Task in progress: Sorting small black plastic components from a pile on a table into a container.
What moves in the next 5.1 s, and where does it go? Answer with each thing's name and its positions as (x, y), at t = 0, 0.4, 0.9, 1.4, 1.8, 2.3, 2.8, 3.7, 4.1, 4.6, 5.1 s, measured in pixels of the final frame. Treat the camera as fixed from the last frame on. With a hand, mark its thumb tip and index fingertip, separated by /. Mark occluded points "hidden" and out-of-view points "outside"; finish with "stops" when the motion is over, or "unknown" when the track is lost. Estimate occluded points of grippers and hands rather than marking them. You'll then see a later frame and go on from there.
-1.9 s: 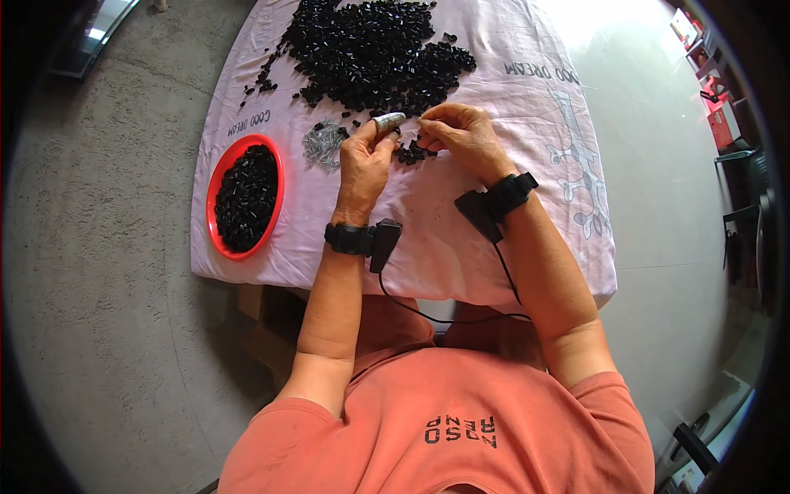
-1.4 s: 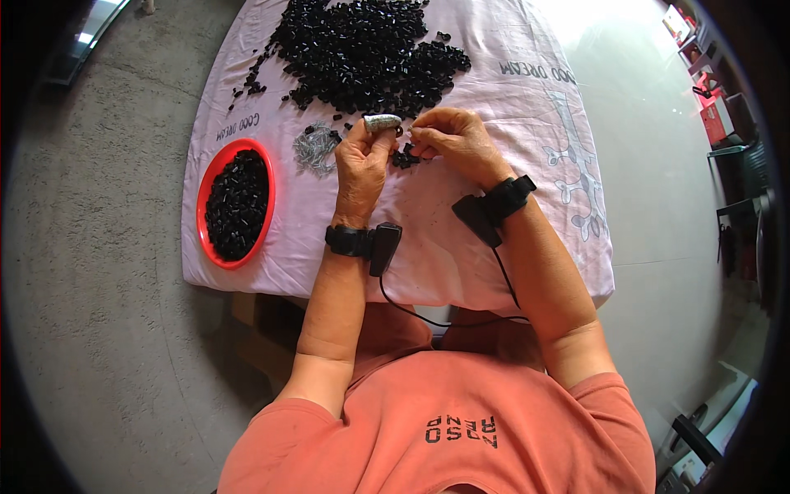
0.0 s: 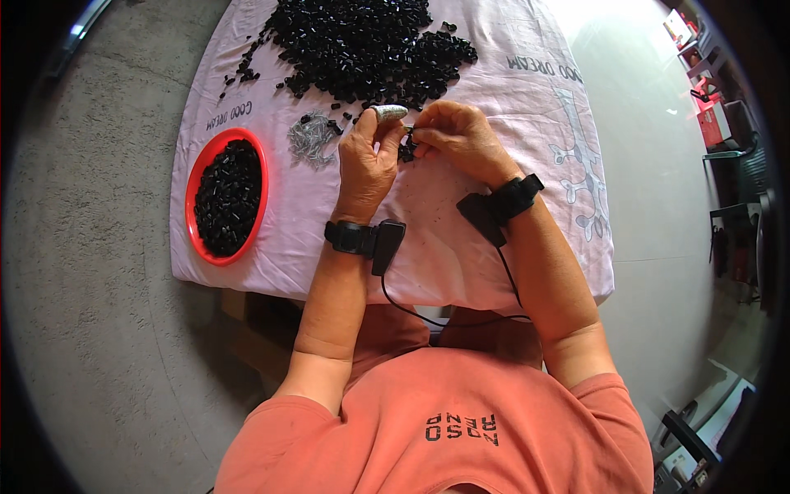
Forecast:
left hand: (402, 125)/(400, 115) (401, 125)/(399, 115) (398, 125)/(398, 113) (393, 124)/(397, 118) (394, 124)/(397, 119) (400, 124)/(399, 116) (405, 140)/(410, 112) (413, 147)/(410, 120) (407, 144)/(405, 125) (409, 140)/(409, 124) (407, 134)/(400, 115)
right hand: (417, 132)/(413, 127) (420, 135)/(414, 127) (416, 133)/(412, 130) (415, 134)/(410, 131) (414, 132)/(410, 131) (412, 133)/(407, 121) (413, 133)/(408, 112) (414, 133)/(406, 111) (411, 146)/(397, 116) (408, 144)/(399, 122) (431, 109)/(422, 101)

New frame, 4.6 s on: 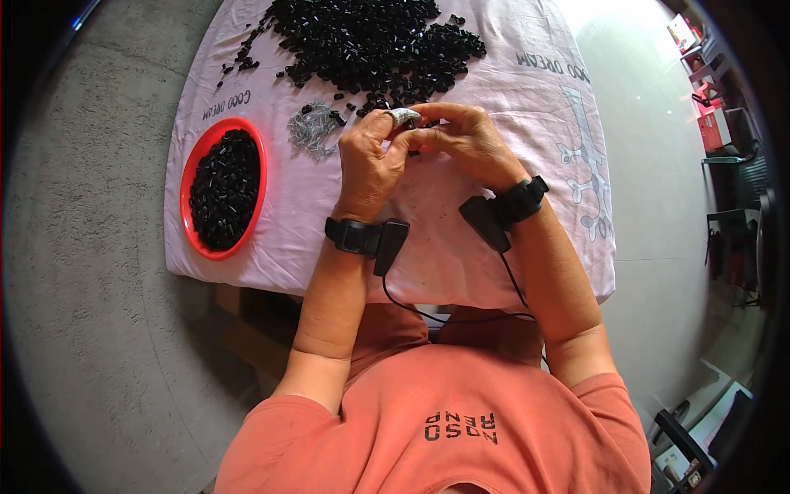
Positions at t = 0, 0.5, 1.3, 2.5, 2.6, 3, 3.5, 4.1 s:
small black plastic piece: (409, 125) (404, 118) (386, 109) hidden hidden hidden hidden hidden
small black plastic piece with pin: (410, 126) (405, 119) (387, 110) hidden hidden hidden hidden hidden
left hand: (414, 133)/(415, 117) (412, 127)/(406, 107) (391, 117)/(381, 99) (343, 130)/(340, 117) (370, 127)/(370, 117) (395, 128)/(391, 121) (398, 135)/(391, 131) (394, 142)/(390, 136)
right hand: (413, 138)/(404, 114) (439, 102)/(428, 94) (462, 107)/(457, 92) (495, 97)/(485, 78) (499, 99)/(491, 79) (463, 102)/(455, 87) (459, 110)/(453, 101) (448, 125)/(441, 116)

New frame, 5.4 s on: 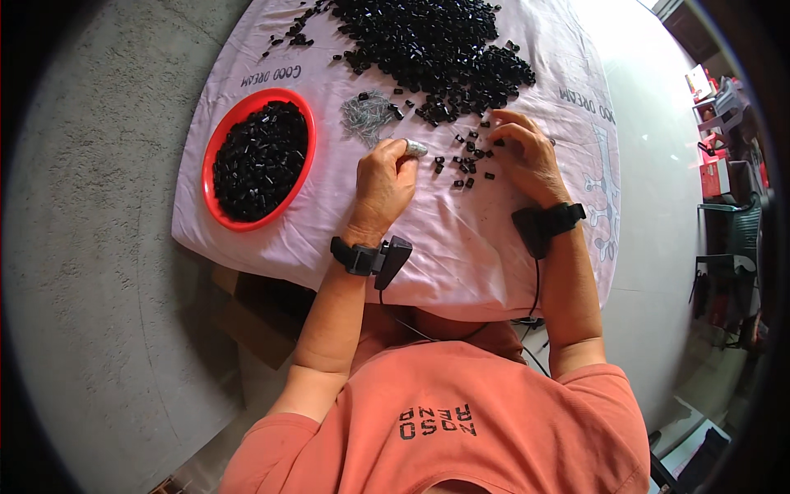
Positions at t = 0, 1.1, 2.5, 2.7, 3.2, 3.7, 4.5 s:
small black plastic piece: hidden (453, 151) (462, 128) (459, 131) (454, 134) (450, 141) (447, 147)
thin metal pin: hidden hidden hidden hidden (368, 154) (434, 137) (446, 145)
left hand: (411, 159)/(416, 151) (440, 158)/(442, 154) (352, 153)/(351, 145) (363, 151)/(359, 144) (377, 153)/(371, 150) (430, 139)/(422, 133) (439, 143)/(437, 130)
right hand: (496, 151)/(492, 141) (461, 157)/(453, 148) (466, 132)/(457, 126) (463, 137)/(453, 130) (459, 140)/(450, 133) (455, 143)/(444, 138) (454, 150)/(445, 148)

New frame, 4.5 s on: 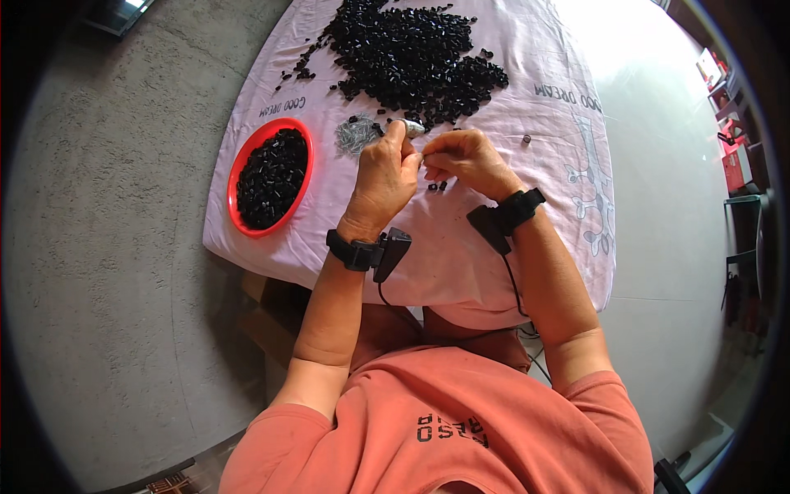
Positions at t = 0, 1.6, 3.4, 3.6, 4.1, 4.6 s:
small black plastic piece: (423, 156) (461, 111) (421, 143) stops
thin metal pin: (421, 154) (457, 116) hidden hidden hidden hidden
left hand: (414, 153)/(410, 141) (452, 171)/(447, 165) (415, 137)/(414, 137) stops
right hand: (430, 158)/(423, 157) (468, 114)/(461, 112) (427, 145)/(420, 146) (428, 145)/(418, 143) (426, 143)/(418, 139) (427, 141)/(420, 133)

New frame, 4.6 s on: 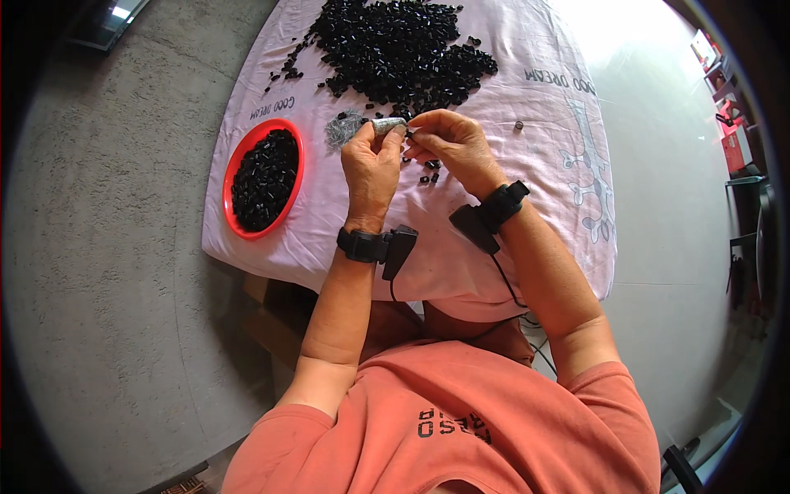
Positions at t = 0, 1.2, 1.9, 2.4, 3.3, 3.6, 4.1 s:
small black plastic piece: (410, 133) (409, 135) (413, 137) (411, 135) (380, 137) hidden hidden
small black plastic piece: (407, 131) (408, 133) (411, 136) (410, 134) (378, 137) hidden hidden
left hand: (401, 128)/(400, 130) (408, 148)/(405, 129) (413, 150)/(413, 133) (413, 147)/(408, 139) (389, 141)/(380, 140) (315, 152)/(309, 155) (278, 182)/(268, 176)
right hand: (416, 134)/(409, 126) (417, 139)/(408, 116) (416, 138)/(410, 117) (419, 130)/(407, 121) (447, 103)/(436, 99) (474, 91)/(465, 90) (457, 108)/(453, 105)

